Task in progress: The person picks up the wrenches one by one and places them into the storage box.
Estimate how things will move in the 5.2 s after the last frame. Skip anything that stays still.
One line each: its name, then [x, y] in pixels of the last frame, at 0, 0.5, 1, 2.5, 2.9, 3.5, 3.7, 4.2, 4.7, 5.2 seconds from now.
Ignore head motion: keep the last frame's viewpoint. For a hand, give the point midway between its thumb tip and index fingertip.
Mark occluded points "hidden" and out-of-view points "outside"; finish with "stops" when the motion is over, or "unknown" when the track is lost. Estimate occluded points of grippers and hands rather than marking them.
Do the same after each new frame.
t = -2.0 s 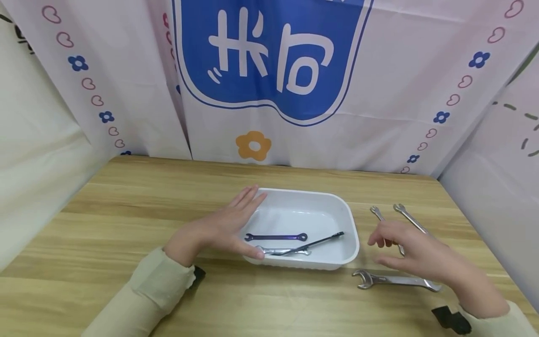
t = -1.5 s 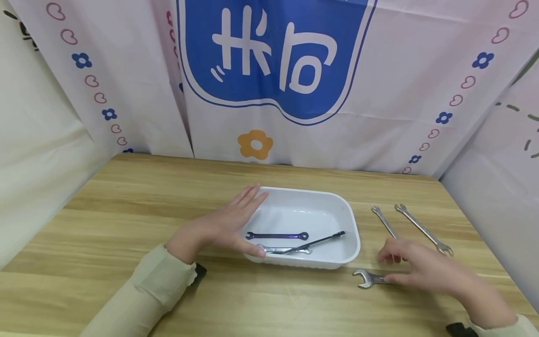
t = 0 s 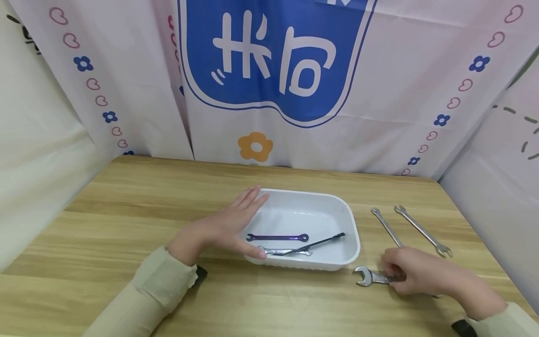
large silver open-end wrench: [394, 279] [393, 274] [392, 272] [343, 238] [325, 233] [308, 239] [308, 239] [307, 239] [307, 236] [304, 243]
right hand: [385, 278] [379, 276] [379, 274] [335, 241] [317, 237] [298, 243] [299, 243] [297, 240] [296, 237] [296, 243]

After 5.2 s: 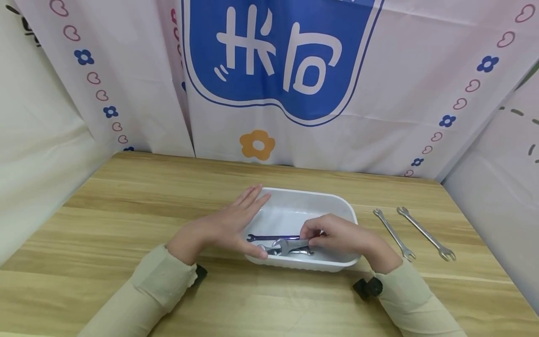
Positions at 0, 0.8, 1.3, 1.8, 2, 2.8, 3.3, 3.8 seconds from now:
right hand: [298, 244] [301, 245] [306, 241] [327, 224] [338, 218] [372, 204] [392, 206] [398, 212]

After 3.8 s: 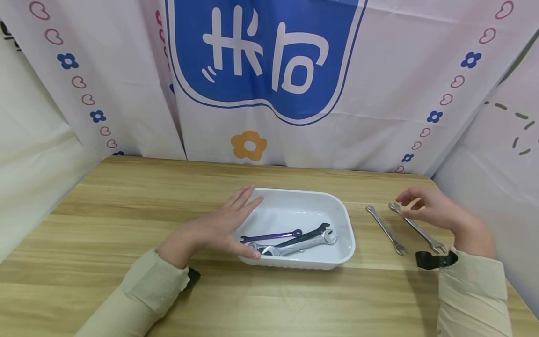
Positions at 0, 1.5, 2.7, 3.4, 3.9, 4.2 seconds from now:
medium silver open-end wrench: [417, 228] [411, 233] [411, 232] [411, 220] [408, 213] [405, 209]
right hand: [389, 208] [393, 230] [390, 228] [391, 216] [388, 210] [382, 206]

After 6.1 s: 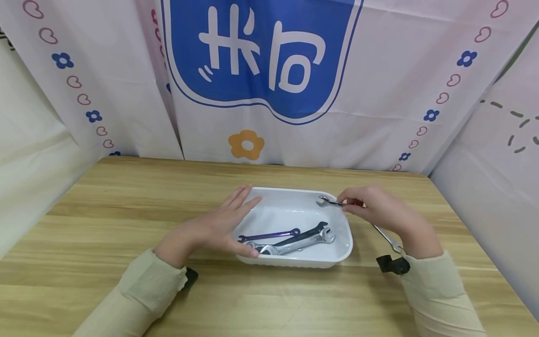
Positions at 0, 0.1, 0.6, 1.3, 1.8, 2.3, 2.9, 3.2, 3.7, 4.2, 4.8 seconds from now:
medium silver open-end wrench: [352, 207] [348, 209] [331, 215] [306, 214] [303, 219] [303, 221] [301, 223] stops
right hand: [332, 208] [329, 210] [313, 217] [288, 217] [285, 221] [286, 222] [285, 224] [286, 224] [290, 225] [314, 220] [340, 215]

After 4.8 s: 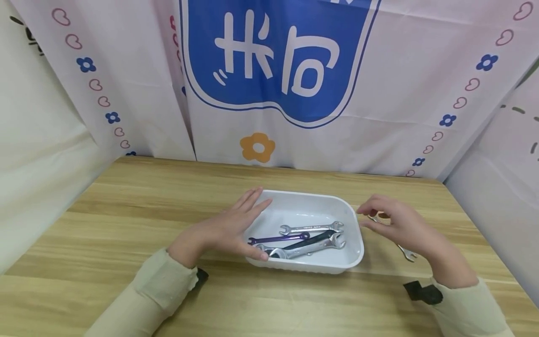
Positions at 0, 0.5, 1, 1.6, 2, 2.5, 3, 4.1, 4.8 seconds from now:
right hand: [351, 219] [366, 214] [379, 219] [383, 227] [381, 236] [383, 239] [387, 239] [395, 244] [390, 245]

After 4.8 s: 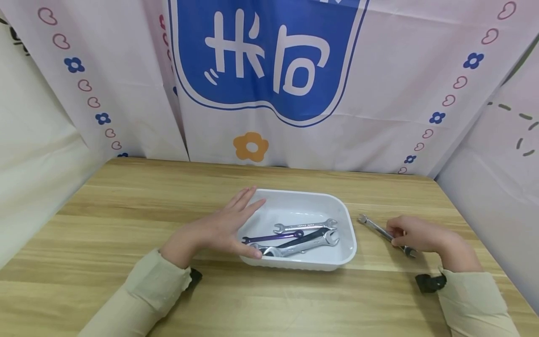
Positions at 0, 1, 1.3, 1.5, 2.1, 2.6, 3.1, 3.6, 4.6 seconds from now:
small silver open-end wrench: [387, 235] [382, 224] [374, 214] [369, 213] [349, 219] [326, 218] [306, 228] [303, 235] [303, 239]
right hand: [382, 241] [377, 230] [369, 222] [364, 220] [348, 226] [325, 227] [307, 235] [305, 241] [306, 242]

